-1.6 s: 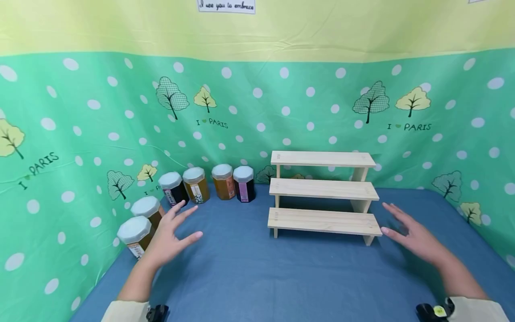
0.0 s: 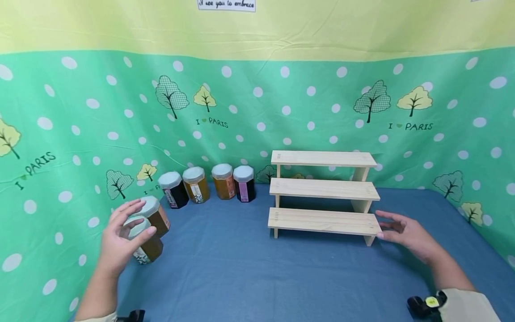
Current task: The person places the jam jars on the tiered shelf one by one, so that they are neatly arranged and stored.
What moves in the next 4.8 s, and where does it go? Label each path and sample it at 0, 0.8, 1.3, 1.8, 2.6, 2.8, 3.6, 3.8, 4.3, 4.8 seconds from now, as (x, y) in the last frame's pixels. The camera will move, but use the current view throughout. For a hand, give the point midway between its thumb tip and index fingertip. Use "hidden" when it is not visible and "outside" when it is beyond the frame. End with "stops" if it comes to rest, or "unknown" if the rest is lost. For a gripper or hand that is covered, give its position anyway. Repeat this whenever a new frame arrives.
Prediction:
amber jam jar with pale lid and white floral label: (141, 240) (141, 240) (141, 240) (141, 240) (141, 240) (143, 239) (162, 233) (168, 231) (182, 227) (194, 222)
left hand: (143, 217) (122, 222) (119, 224) (125, 229) (129, 232) (131, 231) (150, 222) (155, 220) (169, 216) (182, 210)

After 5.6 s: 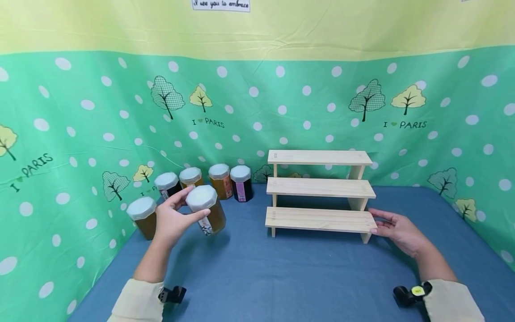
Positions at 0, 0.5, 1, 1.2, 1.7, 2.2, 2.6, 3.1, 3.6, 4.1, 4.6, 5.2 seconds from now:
amber jam jar with pale lid and white floral label: (207, 210) (221, 206) (234, 201) (240, 199) (254, 194) (268, 188) (281, 182) (300, 174) (321, 163) (337, 152) (336, 146) (335, 144)
left hand: (196, 197) (211, 193) (227, 189) (233, 186) (247, 182) (263, 174) (276, 166) (298, 158) (319, 146) (336, 135) (336, 130) (329, 137)

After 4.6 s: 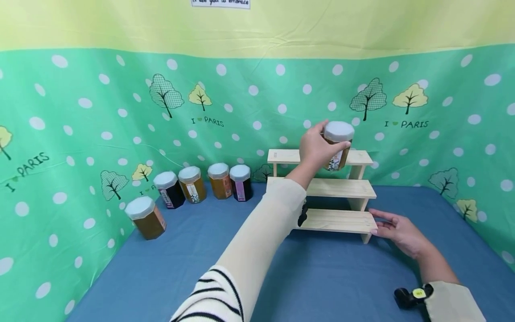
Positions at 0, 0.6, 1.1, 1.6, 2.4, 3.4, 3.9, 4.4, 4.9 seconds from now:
amber jam jar with pale lid and white floral label: (337, 146) (336, 143) (338, 141) (342, 141) (349, 139) stops
left hand: (337, 130) (329, 137) (331, 144) (332, 150) (342, 155) (326, 167) (314, 174) (299, 175) (280, 179)

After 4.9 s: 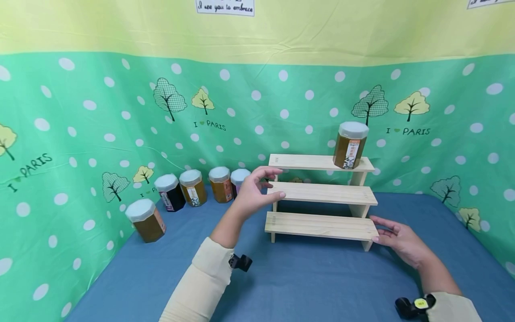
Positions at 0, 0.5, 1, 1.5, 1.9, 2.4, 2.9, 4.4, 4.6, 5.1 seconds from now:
left hand: (281, 183) (258, 188) (234, 192) (209, 195) (183, 193) (163, 194) (142, 198) (130, 210) (130, 211) (139, 214)

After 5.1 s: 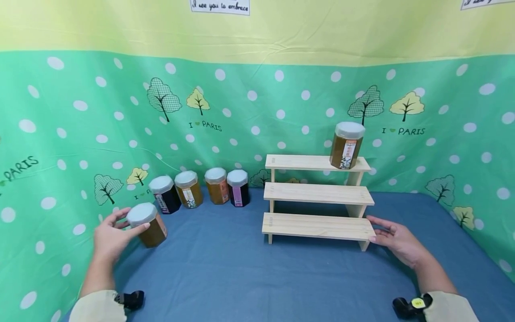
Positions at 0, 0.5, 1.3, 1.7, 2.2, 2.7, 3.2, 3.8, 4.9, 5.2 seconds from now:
amber jam jar with pale lid and orange label: (147, 224) (154, 225) (173, 223) (181, 221) (192, 218) (206, 214) (216, 210) (227, 205) (247, 193) (254, 187)
left hand: (133, 217) (141, 215) (159, 212) (168, 210) (180, 207) (195, 204) (206, 199) (218, 194) (240, 181) (246, 174)

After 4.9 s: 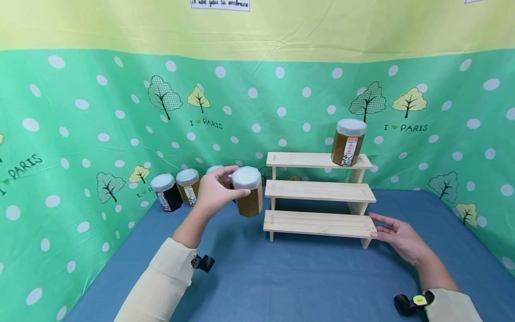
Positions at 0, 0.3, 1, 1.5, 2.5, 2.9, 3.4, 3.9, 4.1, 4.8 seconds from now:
amber jam jar with pale lid and orange label: (248, 191) (254, 185) (272, 166) (283, 153) (290, 144) stops
left hand: (240, 179) (247, 172) (265, 151) (277, 136) (286, 128) (283, 140) (284, 140) (281, 150) (282, 156) (271, 171)

